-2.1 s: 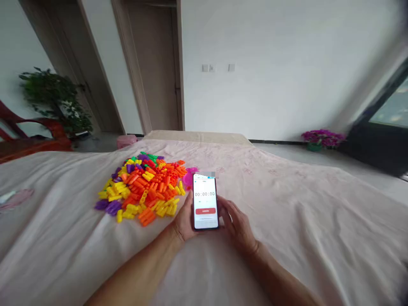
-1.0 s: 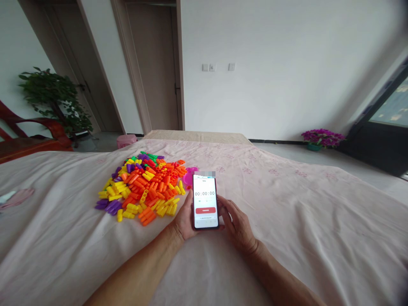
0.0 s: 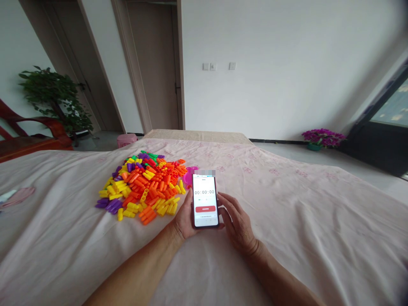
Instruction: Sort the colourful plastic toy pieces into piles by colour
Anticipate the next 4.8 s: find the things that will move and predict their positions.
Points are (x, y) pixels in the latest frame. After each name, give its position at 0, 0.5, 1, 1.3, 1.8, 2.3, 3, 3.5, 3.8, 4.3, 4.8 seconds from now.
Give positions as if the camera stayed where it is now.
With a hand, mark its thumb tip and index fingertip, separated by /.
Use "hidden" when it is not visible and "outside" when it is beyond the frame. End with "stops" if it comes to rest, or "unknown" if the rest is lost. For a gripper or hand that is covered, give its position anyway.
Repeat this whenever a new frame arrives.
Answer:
smartphone: (205, 200) (205, 200) (205, 200) (205, 199) (204, 199) (204, 199) (204, 199) (203, 200) (203, 200) (201, 202) (185, 195)
left hand: (192, 189)/(216, 192) (192, 189)/(215, 192) (192, 189)/(215, 193) (192, 189)/(215, 192) (191, 188)/(214, 191) (190, 188)/(213, 191) (190, 189)/(213, 192) (189, 190)/(212, 192) (189, 190)/(212, 192) (188, 191)/(210, 193) (170, 185)/(196, 188)
right hand: (224, 211)/(217, 196) (223, 210)/(216, 196) (223, 211)/(216, 196) (223, 211)/(217, 195) (231, 205)/(226, 191) (229, 204)/(229, 190) (229, 202)/(226, 196) (232, 201)/(227, 198) (231, 200)/(226, 198) (230, 200)/(225, 202) (228, 202)/(223, 202)

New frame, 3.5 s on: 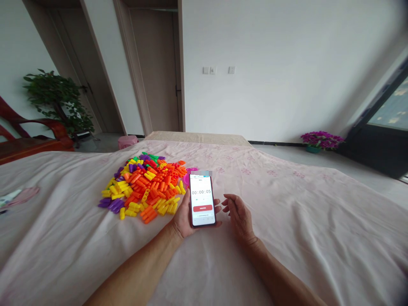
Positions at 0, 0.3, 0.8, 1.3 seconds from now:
smartphone: (202, 200) (202, 200) (200, 201) (185, 194)
left hand: (189, 189)/(211, 191) (188, 190)/(210, 191) (188, 191)/(209, 193) (171, 185)/(196, 188)

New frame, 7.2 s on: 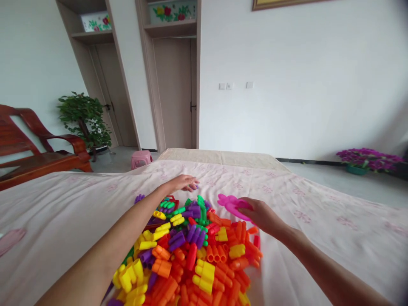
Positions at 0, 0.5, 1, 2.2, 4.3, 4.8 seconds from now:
pink paw-shaped plastic toy plate: (236, 207) (238, 215) (220, 197) (275, 262) hidden (260, 192)
heap of colourful plastic blocks: (188, 253) (187, 260) (183, 269) (195, 283) (221, 270) (218, 269)
left hand: (196, 182)/(198, 185) (209, 195)/(206, 199) (155, 197)/(160, 198) outside (200, 225)/(200, 214) (168, 200)/(168, 199)
right hand: (240, 209)/(238, 210) (244, 221)/(238, 217) (228, 200)/(226, 199) (278, 261)/(282, 269) unknown

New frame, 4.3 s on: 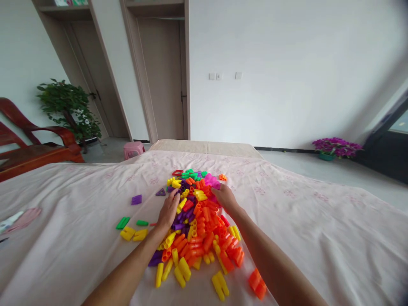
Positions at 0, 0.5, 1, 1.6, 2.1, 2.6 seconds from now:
pink paw-shaped plastic toy plate: hidden (229, 174) (203, 175) (237, 217) (216, 189) (251, 214)
heap of colourful plastic blocks: (196, 225) (194, 224) (194, 226) (195, 223) (192, 209) (184, 215)
left hand: (179, 195)/(180, 189) (157, 181)/(158, 181) unknown

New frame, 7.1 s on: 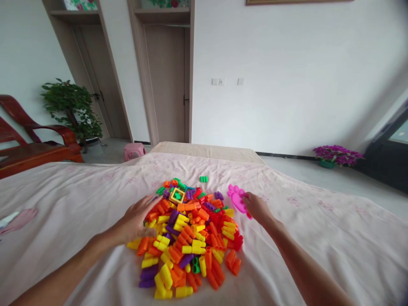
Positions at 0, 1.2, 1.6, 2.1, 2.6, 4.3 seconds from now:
pink paw-shaped plastic toy plate: (238, 201) (213, 188) (224, 185) (224, 201) (220, 190) (206, 174)
heap of colourful plastic blocks: (187, 234) (191, 226) (189, 223) (182, 215) (184, 218) (176, 211)
left hand: (158, 233)/(162, 198) (197, 202)/(196, 189) (198, 228)/(202, 209) (226, 253)/(226, 239) (182, 196)/(183, 190) (160, 179)/(162, 182)
right hand: (244, 197)/(243, 201) (218, 195)/(217, 200) (230, 186)/(228, 189) (227, 198)/(228, 203) (227, 191)/(226, 194) (211, 174)/(210, 175)

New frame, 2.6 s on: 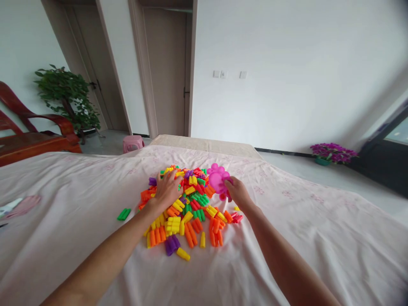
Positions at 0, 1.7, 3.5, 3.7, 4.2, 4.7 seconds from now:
pink paw-shaped plastic toy plate: (219, 181) (205, 167) (243, 183) (243, 183) (226, 200) (226, 200)
heap of colourful plastic blocks: (184, 207) (176, 200) (189, 208) (189, 208) (188, 209) (189, 213)
left hand: (182, 186)/(183, 181) (160, 170)/(162, 173) (199, 166)/(198, 165) (202, 172)/(203, 169) (212, 167)/(213, 160) (219, 187)/(216, 175)
right hand: (226, 182)/(225, 185) (210, 167)/(209, 168) (248, 186)/(246, 187) (248, 186)/(246, 187) (233, 183)/(229, 183) (230, 176)/(226, 182)

